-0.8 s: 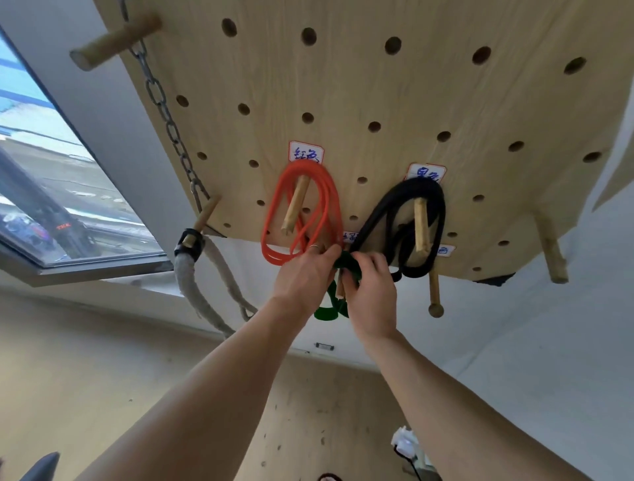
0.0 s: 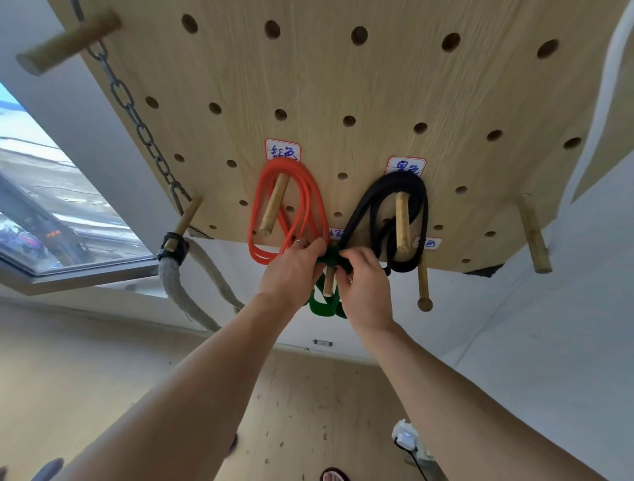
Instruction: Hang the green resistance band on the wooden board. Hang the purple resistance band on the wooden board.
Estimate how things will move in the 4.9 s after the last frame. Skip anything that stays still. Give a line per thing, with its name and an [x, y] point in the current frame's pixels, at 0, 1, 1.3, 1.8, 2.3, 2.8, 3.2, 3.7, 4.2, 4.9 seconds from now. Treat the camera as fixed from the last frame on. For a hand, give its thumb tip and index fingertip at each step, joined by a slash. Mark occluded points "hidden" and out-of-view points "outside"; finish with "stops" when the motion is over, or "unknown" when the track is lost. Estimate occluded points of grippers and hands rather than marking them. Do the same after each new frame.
green resistance band: [332, 260] [316, 273] stops
purple resistance band: hidden [142, 467] [142, 467] outside [118, 472] [54, 441] [234, 401] [456, 336] [506, 293] [481, 284]
left hand: [320, 259]/[320, 251] [129, 468]/[129, 452] outside/[135, 479] outside/[174, 474] [166, 475]/[161, 474] [149, 406]/[137, 395] [268, 365]/[260, 344] [406, 329]/[403, 308] [419, 298]/[432, 277] [403, 286]/[412, 263]
right hand: [340, 267]/[341, 254] [178, 440]/[172, 424] [178, 470]/[175, 450] [195, 463]/[190, 457] [179, 448]/[176, 443] [189, 383]/[188, 381] [293, 360]/[292, 348] [419, 327]/[421, 321] [440, 302]/[443, 289] [423, 292]/[427, 276]

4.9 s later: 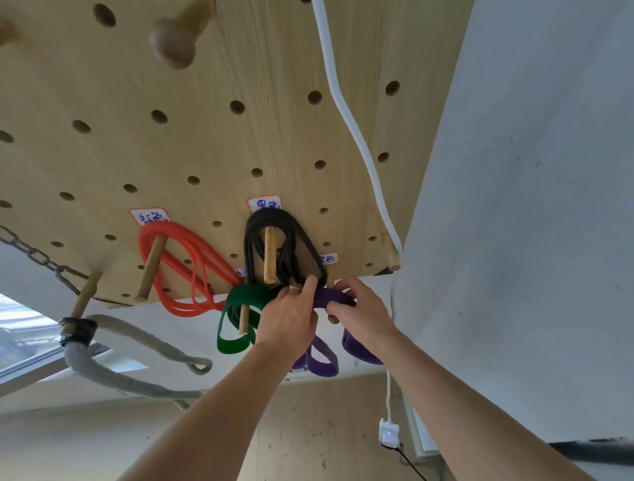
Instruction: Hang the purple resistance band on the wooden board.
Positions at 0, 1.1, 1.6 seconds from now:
purple resistance band: [332, 298] [329, 282] [330, 280]
left hand: [311, 305]/[315, 281] [323, 287]/[320, 272] [320, 288]/[322, 276]
right hand: [326, 307]/[329, 291] [340, 291]/[332, 277] [334, 291]/[334, 275]

